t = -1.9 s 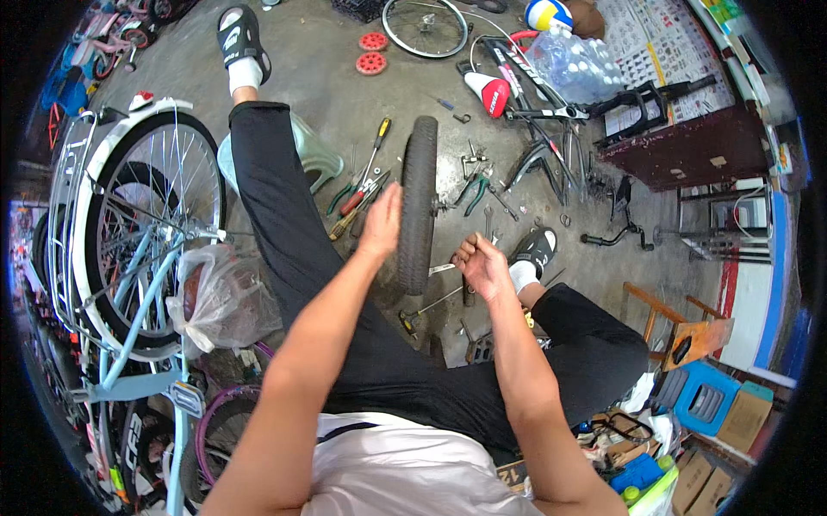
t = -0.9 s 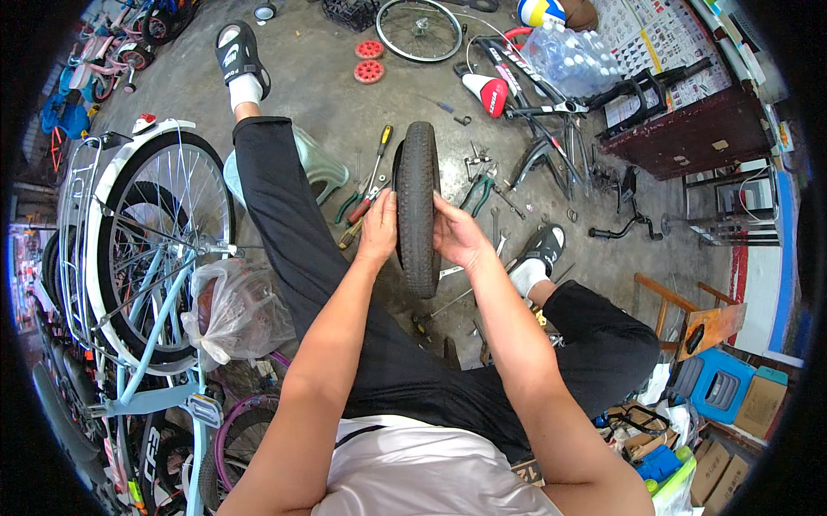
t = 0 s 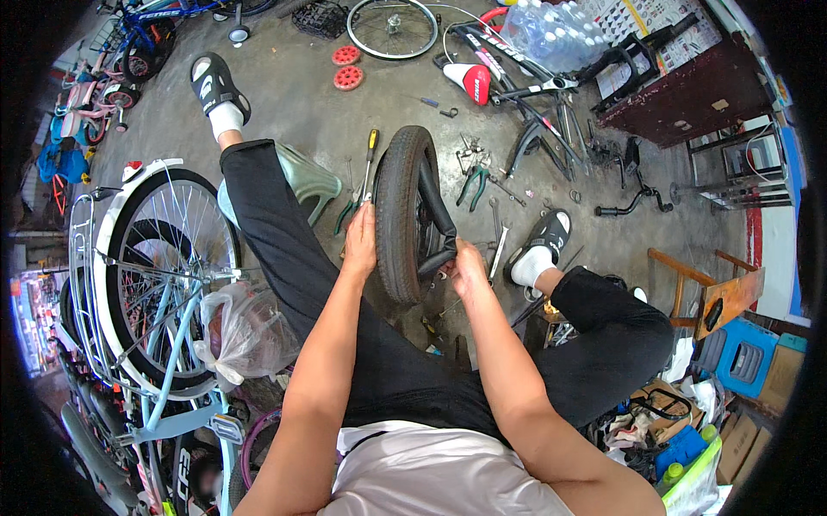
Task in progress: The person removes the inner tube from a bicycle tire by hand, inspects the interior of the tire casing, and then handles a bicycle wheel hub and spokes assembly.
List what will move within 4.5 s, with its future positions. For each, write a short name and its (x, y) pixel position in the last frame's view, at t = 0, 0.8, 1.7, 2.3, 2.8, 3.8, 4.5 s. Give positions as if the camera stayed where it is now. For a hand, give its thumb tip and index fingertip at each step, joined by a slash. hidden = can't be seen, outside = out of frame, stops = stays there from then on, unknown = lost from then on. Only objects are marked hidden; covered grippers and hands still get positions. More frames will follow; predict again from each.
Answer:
black knobby bicycle tire: (403, 214) (407, 214) (424, 210) (428, 198) (429, 199) (432, 170) (445, 203)
small spoked wheel rim with hub: (425, 219) (428, 219) (445, 213) (444, 200) (445, 199) (413, 173) (420, 195)
black inner tube: (442, 226) (459, 229) (467, 235) (494, 216) (504, 217) (497, 142) (495, 160)
left hand: (369, 208)/(372, 201) (368, 208)/(369, 199) (393, 197)/(395, 202) (402, 168)/(414, 172) (402, 174)/(398, 172) (384, 138)/(377, 139) (436, 203)/(435, 203)
right hand: (454, 232)/(445, 241) (463, 209)/(465, 218) (473, 253)/(480, 253) (452, 243)/(456, 230) (472, 255)/(486, 260) (434, 206)/(457, 188) (458, 176)/(443, 196)

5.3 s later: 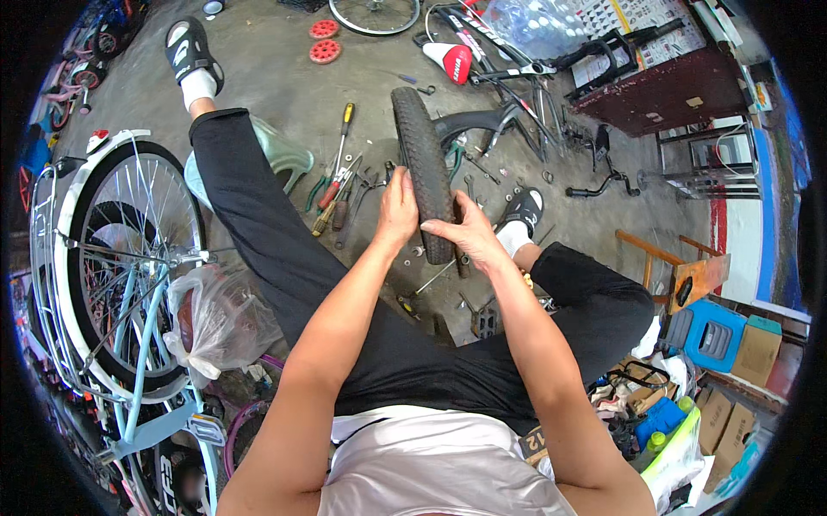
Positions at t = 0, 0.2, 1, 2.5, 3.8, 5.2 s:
black knobby bicycle tire: (423, 174) (428, 174) (471, 178) (472, 182) stops
small spoked wheel rim with hub: (401, 161) (405, 159) (452, 176) (456, 182) stops
black inner tube: (468, 123) (471, 124) (461, 154) stops
left hand: (405, 171)/(406, 166) (412, 172)/(414, 173) (474, 209)/(479, 206) (490, 215)/(496, 219) (492, 216)/(494, 221) (491, 212)/(490, 226)
right hand: (425, 224)/(434, 197) (429, 221)/(438, 201) (495, 215)/(505, 193) (507, 223)/(512, 202) stops

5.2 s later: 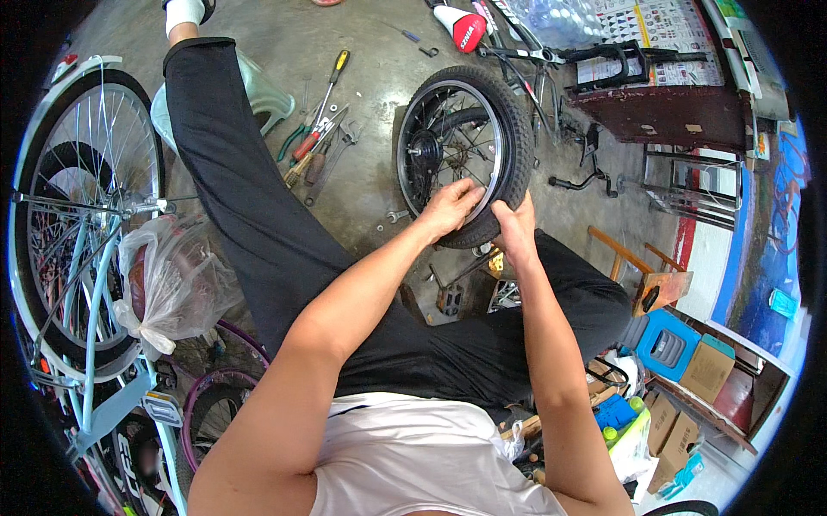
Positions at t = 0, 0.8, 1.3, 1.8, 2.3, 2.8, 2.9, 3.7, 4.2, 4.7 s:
black knobby bicycle tire: (467, 156) (466, 154) (465, 152) (462, 150) (459, 149) (453, 154) (452, 154) (460, 148) (455, 145) (456, 141)
small spoked wheel rim with hub: (451, 152) (451, 152) (450, 151) (441, 147) (436, 134) (429, 134) (428, 134) (439, 136) (433, 128) (436, 119)
black inner tube: (461, 120) (464, 118) (464, 117) (518, 98) (517, 123) (510, 124) (509, 123) (520, 111) (515, 110) (513, 114)
left hand: (482, 188)/(478, 202) (353, 166)/(350, 162) (386, 177)/(382, 172) (481, 170)/(475, 172) (464, 147)/(473, 155) (450, 148)/(456, 156) (446, 148)/(452, 157) (467, 175)/(465, 157) (445, 163)/(446, 145) (443, 156)/(450, 117)
right hand: (495, 202)/(501, 184) (497, 197)/(502, 178) (497, 198)/(500, 176) (478, 198)/(485, 171) (467, 195)/(467, 177) (488, 169)/(456, 162) (490, 166)/(454, 159) (516, 160)/(476, 155) (488, 159)/(464, 156) (487, 142)/(459, 142)

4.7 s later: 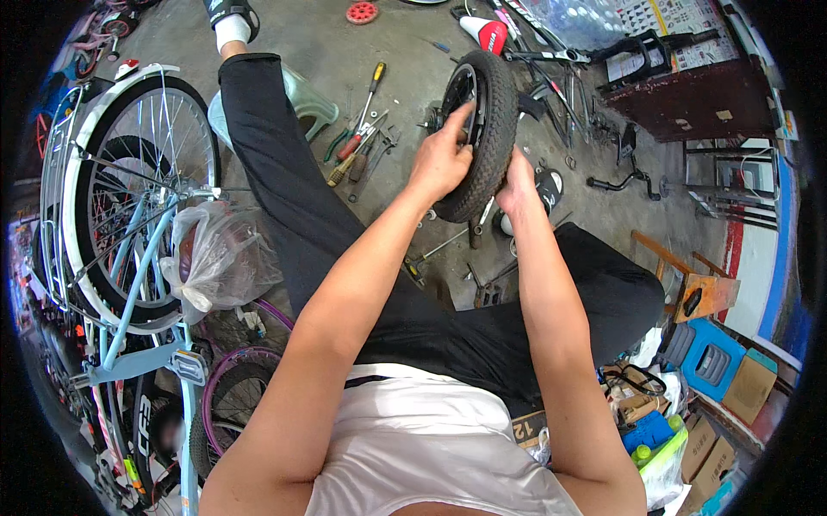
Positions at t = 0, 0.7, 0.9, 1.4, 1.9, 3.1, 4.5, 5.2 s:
black knobby bicycle tire: (481, 135) (468, 131) (472, 130) (474, 131) (477, 132) (471, 137) (454, 138) (433, 136)
small spoked wheel rim with hub: (460, 116) (447, 127) (453, 127) (454, 129) (454, 129) (450, 134) (437, 125) (447, 142)
black inner tube: (531, 106) (523, 96) (528, 96) (529, 97) (530, 99) (526, 104) (505, 99) (494, 97)
left hand: (467, 149)/(471, 112) (408, 124)/(411, 121) (398, 122)/(401, 122) (397, 117)/(399, 118) (395, 115)/(401, 112) (396, 65)/(401, 75) (440, 135)/(432, 137) (412, 136)/(408, 126)
right hand: (511, 136)/(486, 137) (508, 125)/(475, 144) (512, 124)/(484, 137) (521, 127)/(490, 139) (523, 134)/(493, 143) (510, 148)/(481, 157) (471, 143)/(454, 164) (464, 97)/(454, 118)

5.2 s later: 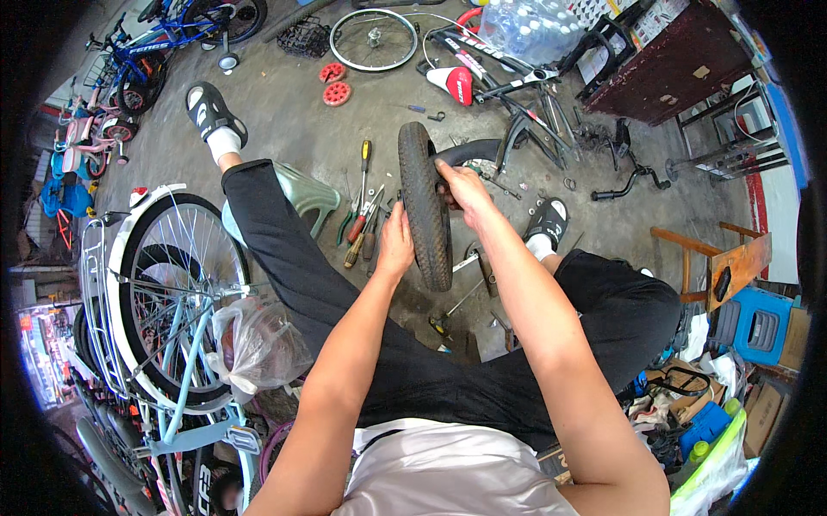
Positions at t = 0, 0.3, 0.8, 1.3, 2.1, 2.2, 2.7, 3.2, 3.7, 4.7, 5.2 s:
black knobby bicycle tire: (424, 206) (415, 207) (405, 211) (412, 210) (434, 197) (428, 193) (421, 178) (421, 177) (429, 174) (434, 183) (438, 182)
small spoked wheel rim with hub: (438, 209) (435, 201) (419, 206) (424, 201) (447, 182) (442, 178) (433, 175) (433, 174) (441, 168) (450, 182) (452, 183)
black inner tube: (470, 154) (484, 192) (477, 208) (492, 217) (510, 206) (506, 206) (509, 201) (500, 201) (513, 181) (619, 145) (631, 156)
left hand: (405, 212)/(400, 202) (396, 213)/(391, 204) (369, 213)/(386, 212) (392, 225)/(385, 211) (413, 202)/(405, 192) (406, 192)/(403, 183) (391, 162)/(402, 166) (387, 154)/(408, 165) (400, 150)/(418, 162) (404, 165)/(425, 180) (409, 158)/(432, 175)
right hand: (442, 162)/(440, 183) (485, 194)/(488, 206) (467, 214)/(456, 239) (473, 236)/(475, 235) (511, 211)/(513, 211) (505, 206)/(496, 216) (450, 222)/(453, 224) (460, 208)/(458, 211) (499, 173)/(492, 180) (666, 121)/(658, 117) (694, 130)/(690, 143)

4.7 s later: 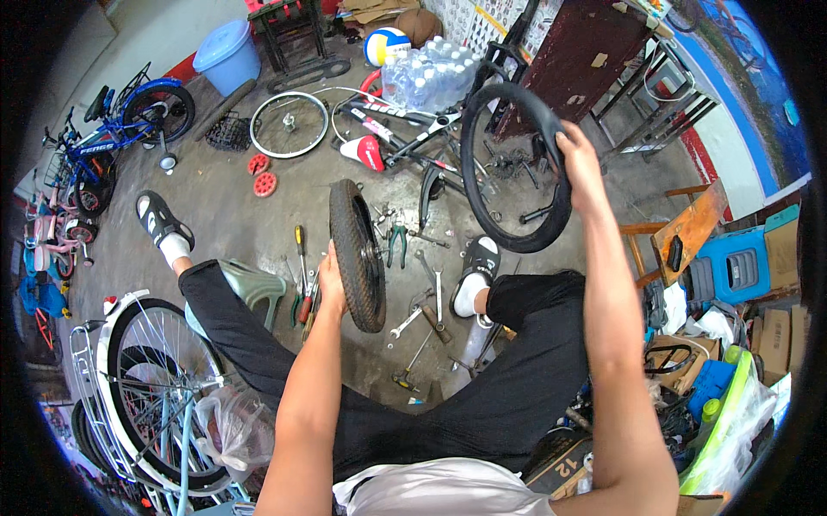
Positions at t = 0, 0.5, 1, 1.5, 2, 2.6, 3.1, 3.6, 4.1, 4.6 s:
black knobby bicycle tire: (357, 255) (358, 254) (359, 255) (354, 256) (365, 256) (388, 255) (392, 252) (370, 251) (385, 251) (386, 253)
small spoked wheel rim with hub: (371, 250) (371, 251) (373, 252) (370, 250) (348, 250) (369, 256) (372, 253) (334, 273) (322, 284) (322, 293)
black inner tube: (517, 168) (534, 173) (537, 169) (501, 172) (461, 156) (441, 186) stops
left hand: (325, 246)/(349, 254) (326, 239)/(352, 248) (327, 241)/(352, 249) (326, 243)/(352, 251) (342, 243)/(366, 254) (379, 251)/(397, 259) (384, 249)/(392, 253) (327, 282)/(347, 283) (303, 293)/(321, 294) (313, 314)/(300, 328)
right hand: (552, 129)/(546, 127) (589, 123)/(588, 138) (572, 121)/(567, 129) (549, 124)/(544, 134) (448, 164)/(456, 145) (395, 259)/(410, 227) (400, 246)/(418, 217) (373, 231)/(387, 208) (399, 236)/(413, 207) (397, 239)/(415, 210)

